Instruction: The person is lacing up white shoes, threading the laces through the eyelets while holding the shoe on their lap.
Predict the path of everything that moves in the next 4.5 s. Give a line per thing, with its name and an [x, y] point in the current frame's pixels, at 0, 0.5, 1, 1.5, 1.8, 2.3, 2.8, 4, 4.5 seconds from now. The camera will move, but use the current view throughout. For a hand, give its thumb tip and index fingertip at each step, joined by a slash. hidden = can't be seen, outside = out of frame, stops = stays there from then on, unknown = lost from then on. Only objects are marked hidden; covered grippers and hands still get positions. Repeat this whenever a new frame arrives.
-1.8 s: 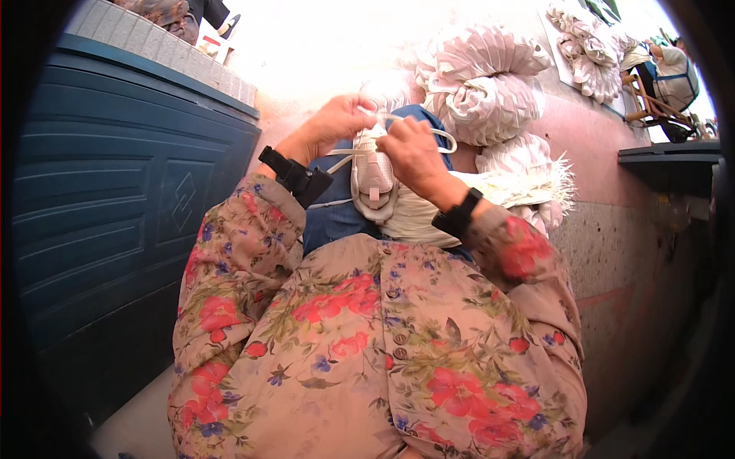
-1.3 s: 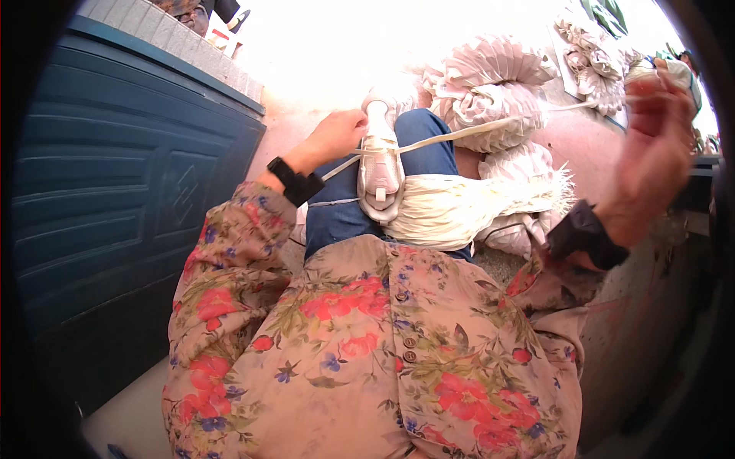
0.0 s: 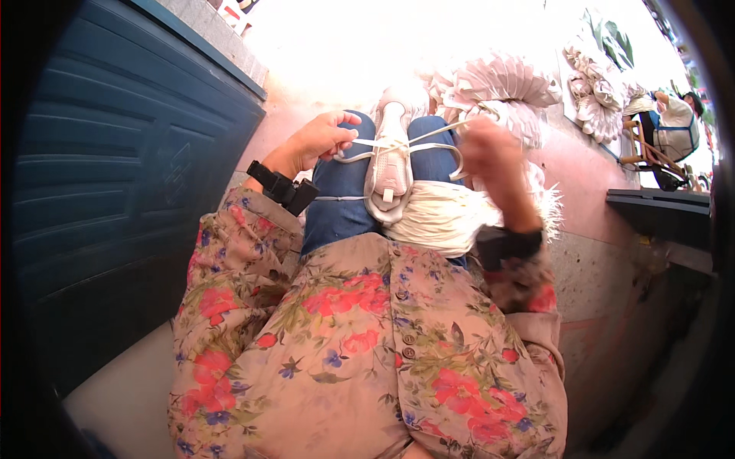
white shoelace: [392, 145] [406, 156] [395, 148] [392, 146] [396, 149] [393, 149] [390, 145] [395, 153] [408, 153]
left hand: [357, 136]/[361, 127] [389, 150]/[390, 152] [329, 73]/[326, 97] [299, 111]/[306, 115] [385, 158]/[383, 156] [374, 159]/[366, 161] [374, 156]/[368, 158] [392, 158]/[391, 162] [403, 155]/[398, 148]
right hand: [478, 125]/[477, 142] [663, 211]/[657, 209] [550, 146]/[546, 132] [410, 173]/[418, 179] [424, 170]/[427, 176] [422, 169]/[426, 169] [402, 163]/[401, 148] [403, 164]/[405, 157] [453, 132]/[453, 132]

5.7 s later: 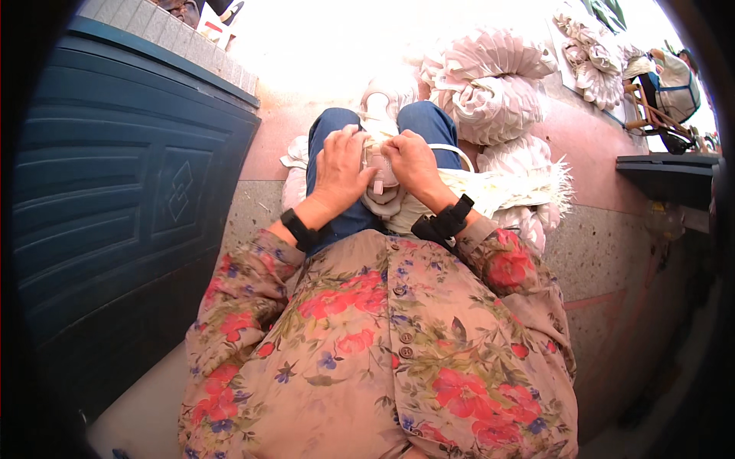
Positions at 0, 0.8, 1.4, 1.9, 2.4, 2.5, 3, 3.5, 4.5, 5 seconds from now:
left hand: [370, 168]/[364, 135] [359, 169]/[363, 152] [347, 153]/[343, 152] [173, 208]/[174, 212] [346, 156]/[350, 147] [349, 159]/[351, 145] [301, 172]/[314, 162] [186, 94]/[194, 95] [350, 158]/[348, 160] [352, 153]/[354, 156]
right hand: [387, 148]/[387, 150] [385, 151]/[382, 139] [375, 151]/[377, 139] [573, 149]/[572, 140] [416, 155]/[406, 140] [419, 159]/[411, 148] [597, 169]/[591, 162] [488, 159]/[482, 152] [407, 160]/[406, 158] [406, 158]/[414, 160]

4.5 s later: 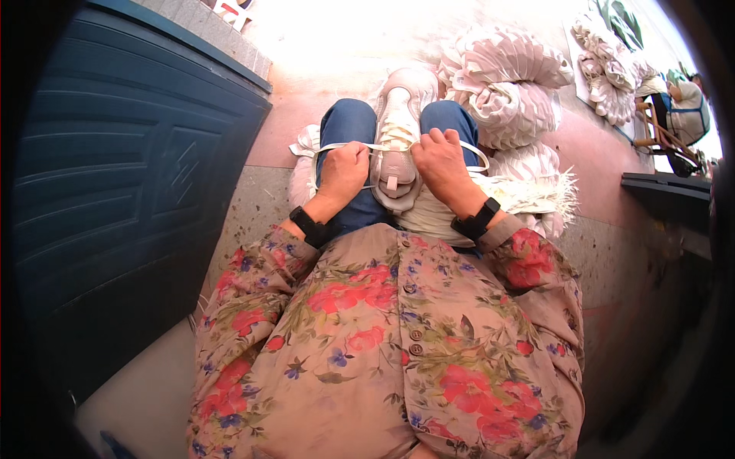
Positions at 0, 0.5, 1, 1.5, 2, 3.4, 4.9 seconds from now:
left hand: [365, 149]/[362, 151] [367, 144]/[368, 148] [375, 159]/[366, 151] [369, 143]/[377, 130] [362, 149]/[362, 149] [364, 138]/[363, 136] [367, 164]/[367, 166]
right hand: [422, 156]/[422, 154] [422, 154]/[430, 156] [424, 160]/[430, 156] [424, 159]/[421, 152] [592, 98]/[587, 95] [517, 105]/[500, 119] [439, 165]/[435, 165]

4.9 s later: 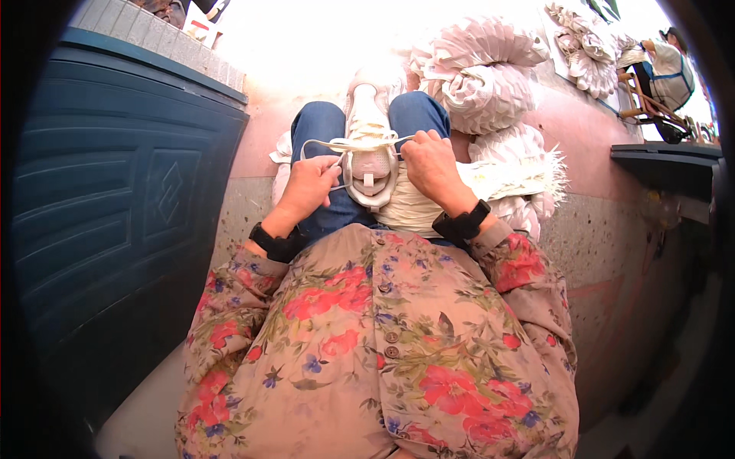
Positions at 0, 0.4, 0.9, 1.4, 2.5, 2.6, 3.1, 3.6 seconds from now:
bunch of white shoe uppers: [370, 142] [368, 143] [372, 139] [370, 136] [366, 138] [367, 139] [329, 118] [204, 117]
white shoelace: [367, 142] [363, 142] [370, 141] [368, 141] [365, 140] [366, 142] [276, 137] [175, 142]
left hand: [339, 166]/[340, 167] [335, 169]/[337, 171] [344, 160]/[339, 166] [357, 168]/[342, 170] [335, 166]/[333, 164] [350, 190]/[345, 185] [278, 105]/[274, 116] [135, 102]/[132, 114]
right hand: [414, 157]/[410, 158] [396, 159]/[396, 159] [398, 152]/[407, 154] [398, 157]/[406, 158] [430, 112]/[432, 101] [430, 136]/[433, 126] [437, 137]/[437, 135] [449, 133]/[449, 129]

